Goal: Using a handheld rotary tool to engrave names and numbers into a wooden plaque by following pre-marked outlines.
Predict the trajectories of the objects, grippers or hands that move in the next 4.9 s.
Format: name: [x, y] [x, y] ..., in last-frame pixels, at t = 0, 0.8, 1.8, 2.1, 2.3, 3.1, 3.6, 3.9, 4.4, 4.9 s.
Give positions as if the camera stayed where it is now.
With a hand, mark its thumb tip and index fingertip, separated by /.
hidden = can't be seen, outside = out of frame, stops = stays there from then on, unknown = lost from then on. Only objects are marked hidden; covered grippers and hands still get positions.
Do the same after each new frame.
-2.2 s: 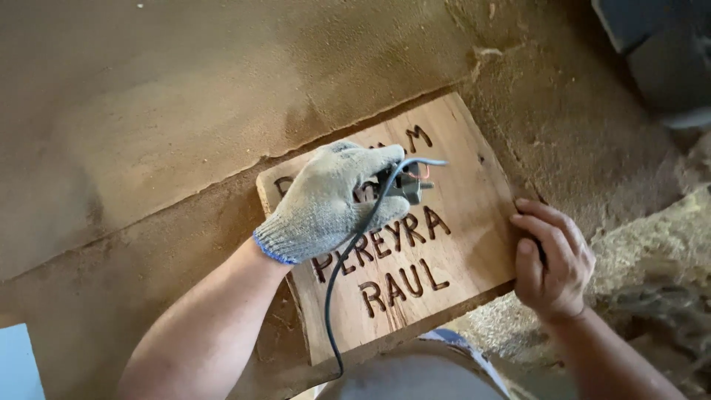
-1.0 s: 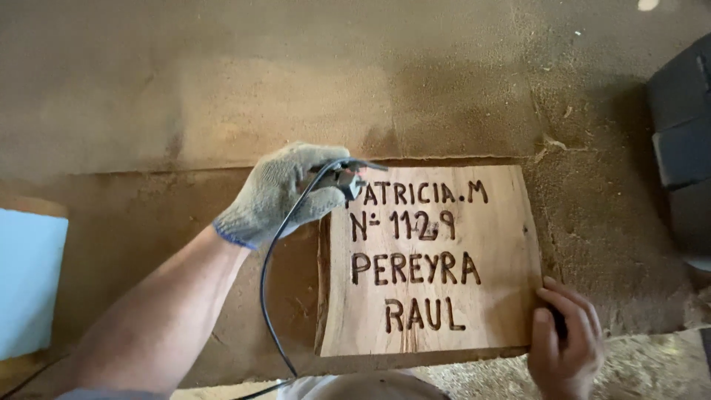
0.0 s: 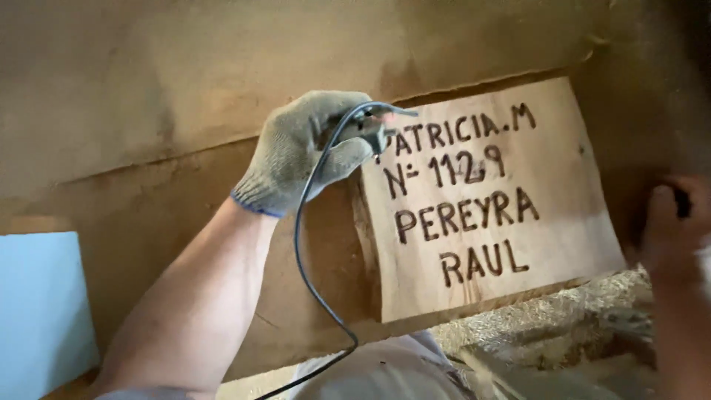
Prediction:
corded handheld rotary tool: [366, 130] [378, 145] [384, 145] [389, 141] [389, 130] [400, 133] [391, 136] [394, 135] [388, 136] [390, 140]
left hand: [368, 146]/[384, 116] [386, 160]/[391, 133] [395, 160]/[391, 134] [412, 156]/[378, 156] [406, 143]/[385, 137] [410, 149]/[407, 130] [406, 153]/[396, 124] [404, 153]/[395, 104] [397, 159]/[395, 112] [405, 162]/[401, 121]

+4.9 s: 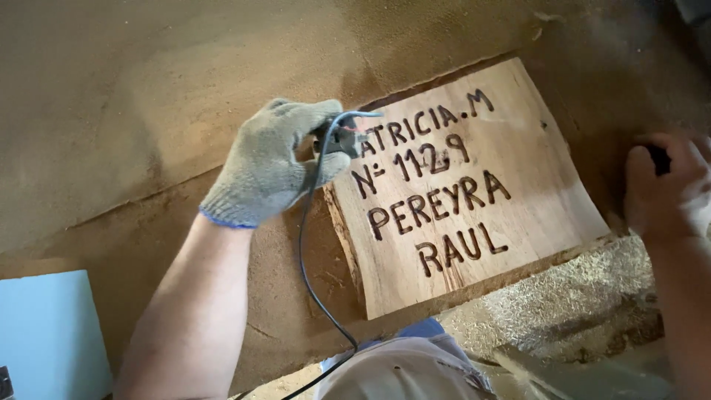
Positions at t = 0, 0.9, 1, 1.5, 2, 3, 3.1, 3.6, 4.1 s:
corded handheld rotary tool: [339, 140] [329, 128] [327, 131] [327, 143] [283, 130] [319, 132] [323, 133] [349, 132] [364, 135]
left hand: [353, 158]/[348, 121] [335, 146]/[331, 102] [338, 147]/[330, 116] [340, 154]/[352, 125] [295, 147]/[307, 125] [337, 137]/[323, 137] [339, 137]/[328, 141] [360, 145]/[357, 105] [372, 155]/[362, 105]

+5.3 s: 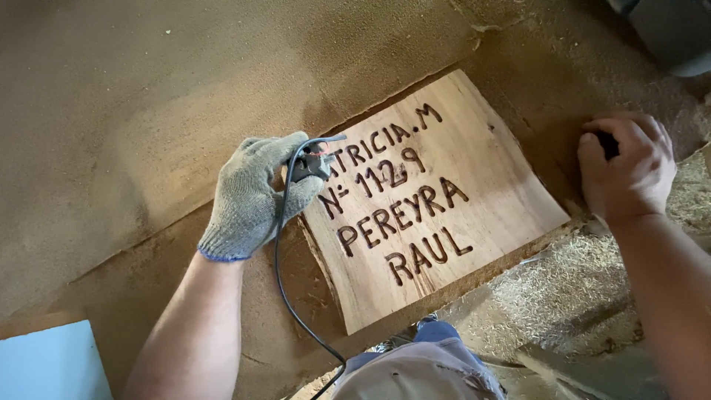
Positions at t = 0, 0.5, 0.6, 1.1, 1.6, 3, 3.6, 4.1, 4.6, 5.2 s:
corded handheld rotary tool: [309, 164] [312, 169] [312, 166] [308, 151] [313, 163] [303, 153] [314, 165] [314, 163] [304, 149] [303, 151]
left hand: [319, 179]/[306, 139] [327, 194]/[315, 145] [328, 189]/[323, 156] [326, 166]/[315, 134] [323, 179]/[319, 148] [314, 166]/[314, 136] [327, 177]/[324, 153] [327, 171]/[330, 151] [315, 159]/[312, 132] [316, 162]/[319, 145]

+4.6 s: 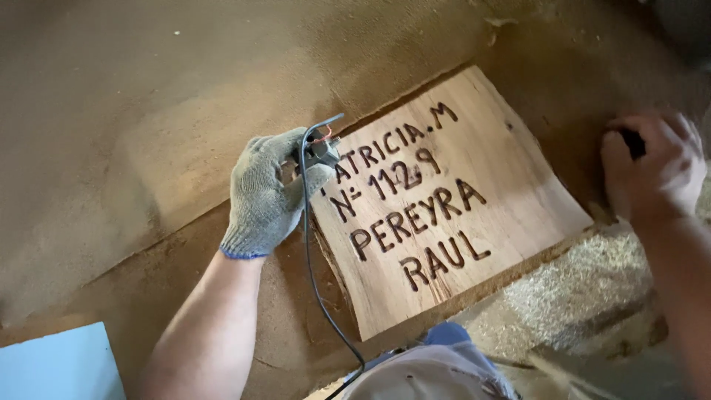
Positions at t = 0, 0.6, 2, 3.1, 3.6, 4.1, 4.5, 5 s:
corded handheld rotary tool: [318, 153] [317, 155] [326, 153] [347, 159] [338, 145] [344, 155] [345, 160] [339, 148]
left hand: [330, 164]/[326, 136] [332, 167]/[333, 148] [343, 165]/[335, 137] [365, 174]/[364, 153] [353, 153]/[351, 140] [356, 166]/[355, 145] [362, 178]/[357, 149] [351, 165]/[346, 137]

